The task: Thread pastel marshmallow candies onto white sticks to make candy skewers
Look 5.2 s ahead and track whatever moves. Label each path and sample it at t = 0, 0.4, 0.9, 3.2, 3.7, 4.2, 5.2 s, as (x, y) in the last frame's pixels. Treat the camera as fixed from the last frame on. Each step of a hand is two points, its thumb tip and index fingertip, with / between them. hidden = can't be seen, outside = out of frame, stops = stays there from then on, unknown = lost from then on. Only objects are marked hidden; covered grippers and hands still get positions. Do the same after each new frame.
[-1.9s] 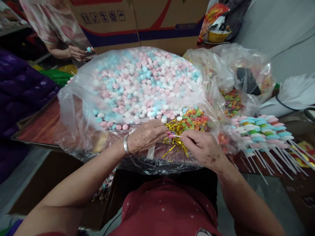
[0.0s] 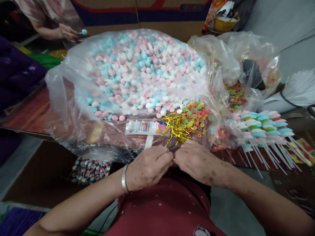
marshmallow skewer in printed wrapper: (150, 146) (142, 146) (158, 153) (140, 141) hidden hidden hidden
clear printed candy wrapper: hidden hidden hidden hidden hidden (142, 127) (161, 131)
gold twist tie: hidden hidden (168, 138) (138, 161) hidden hidden hidden
left hand: (171, 161)/(172, 164) (147, 137)/(143, 142) (167, 142)/(163, 148) (146, 144)/(153, 147) unknown
right hand: (176, 157)/(180, 166) (169, 138)/(171, 141) (170, 137)/(165, 143) (144, 157)/(140, 160) (192, 135)/(187, 135) (160, 124)/(159, 126) (173, 134)/(172, 126)

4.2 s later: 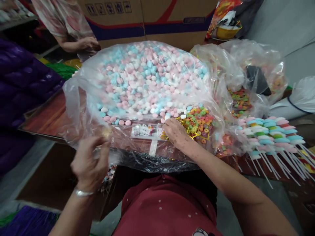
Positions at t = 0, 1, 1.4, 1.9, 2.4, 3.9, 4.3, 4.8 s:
pastel marshmallow skewer: hidden hidden hidden hidden hidden (194, 147) (193, 154) (188, 155)
clear printed candy wrapper: (147, 132) (165, 136) (175, 141) (174, 144) (169, 147) (161, 147) (161, 151) (160, 153)
left hand: (113, 143)/(113, 138) (169, 142)/(165, 143) (176, 143)/(174, 148) (177, 148)/(177, 149) (173, 147)/(173, 149) (165, 146)/(161, 151) (167, 148)/(164, 152) (166, 150)/(163, 155)
right hand: (163, 129)/(163, 131) (177, 140)/(175, 132) (186, 141)/(191, 150) (188, 147)/(187, 143) (251, 150)/(250, 145) (228, 153)/(217, 147) (225, 153)/(215, 151) (216, 152)/(211, 155)

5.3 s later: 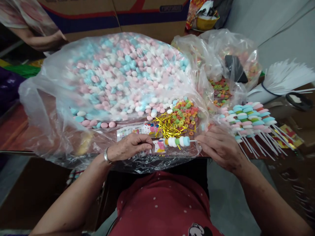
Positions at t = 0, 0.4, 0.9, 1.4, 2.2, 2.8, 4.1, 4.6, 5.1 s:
pastel marshmallow skewer: (176, 142) (181, 140) (180, 143) (178, 149) (174, 149) (174, 148) (170, 150) (171, 150) (171, 156)
clear printed candy wrapper: (152, 147) (150, 146) (150, 146) (152, 154) (148, 152) (147, 155) (150, 155) (153, 153) (155, 158)
left hand: (152, 146)/(150, 151) (151, 146)/(148, 150) (152, 148)/(149, 152) (153, 152)/(148, 158) (152, 152)/(148, 155) (149, 157)/(147, 162) (152, 156)/(149, 157) (160, 156)/(160, 154) (163, 165)/(161, 159)
right hand: (200, 142)/(195, 142) (211, 140)/(205, 141) (209, 143)/(202, 143) (203, 144)/(197, 144) (198, 144)/(197, 148) (200, 143)/(197, 147) (194, 146)/(192, 149) (193, 148)/(192, 152) (197, 154)/(191, 155)

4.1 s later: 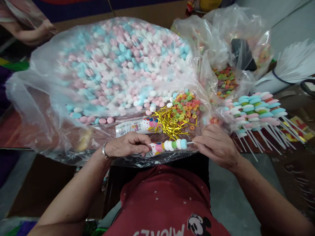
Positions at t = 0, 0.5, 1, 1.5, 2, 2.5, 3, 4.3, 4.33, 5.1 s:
pastel marshmallow skewer: (170, 146) (170, 145) (171, 152) (171, 149) (166, 150) (167, 150) (162, 150) (163, 152) stops
clear printed candy wrapper: (150, 150) (152, 149) (155, 154) (154, 152) (154, 150) (151, 150) (154, 152) (151, 156) stops
left hand: (151, 151)/(148, 153) (160, 152)/(160, 150) (162, 161)/(161, 155) (163, 158)/(161, 152) (164, 160)/(162, 149) (158, 156)/(156, 150) (164, 157)/(163, 149) (158, 168)/(154, 161) (158, 171)/(153, 165) (155, 169)/(156, 159)
right hand: (196, 141)/(193, 144) (194, 143)/(193, 147) (198, 149)/(192, 150) (193, 148)/(195, 157) (185, 150)/(183, 152) (188, 152)/(184, 152) (178, 148)/(181, 154) (182, 147)/(183, 155) (182, 147)/(183, 155) (185, 148)/(186, 155)

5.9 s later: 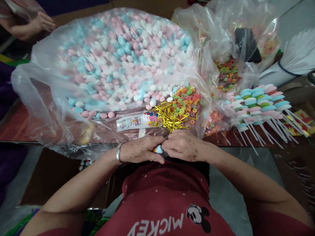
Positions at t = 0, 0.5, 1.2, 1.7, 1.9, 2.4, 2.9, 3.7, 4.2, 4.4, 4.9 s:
pastel marshmallow skewer: (158, 149) (161, 145) (150, 145) (156, 151) (157, 147) (158, 146) (147, 165) (155, 161) (148, 143) (143, 148) (157, 149)
clear printed candy wrapper: (155, 150) (153, 148) (149, 145) (156, 151) (156, 148) (158, 147) (146, 166) (155, 162) (148, 143) (142, 149) (157, 150)
left hand: (168, 162)/(162, 152) (152, 160)/(151, 156) (164, 144)/(160, 149) (166, 139)/(167, 152) (162, 133)/(166, 147) (161, 130)/(163, 134) (163, 151)/(167, 154) (171, 152)/(164, 160) (153, 139)/(154, 144) (150, 134)/(149, 141) (166, 133)/(163, 138)
right hand: (164, 150)/(169, 152) (180, 137)/(185, 145) (176, 130)/(175, 133) (165, 136)/(162, 137) (167, 132)/(156, 119) (164, 133)/(166, 136) (168, 152)/(162, 153) (169, 151)/(169, 153) (183, 119)/(178, 121) (185, 121)/(185, 123) (181, 118)/(178, 122)

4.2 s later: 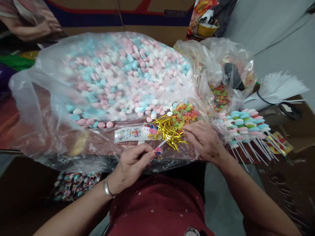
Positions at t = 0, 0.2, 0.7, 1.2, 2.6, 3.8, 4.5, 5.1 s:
pastel marshmallow skewer: (149, 158) (144, 163) (160, 165) (157, 162) (144, 132) hidden hidden hidden
clear printed candy wrapper: (149, 158) (143, 164) (159, 166) (157, 164) (144, 132) hidden hidden hidden
clear printed candy wrapper: hidden hidden hidden hidden hidden (132, 132) (149, 132) (160, 143)
gold twist tie: hidden hidden (174, 138) (163, 143) (144, 161) hidden hidden hidden
left hand: (154, 153)/(154, 159) (152, 149)/(150, 155) (169, 149)/(165, 153) (167, 146)/(162, 146) (126, 129)/(151, 147) unknown
right hand: (183, 135)/(178, 135) (183, 135)/(183, 137) (181, 134)/(178, 137) (167, 145)/(167, 152) (155, 150)/(152, 157) (147, 125)/(147, 128) (159, 132)/(157, 118) (168, 142)/(171, 148)

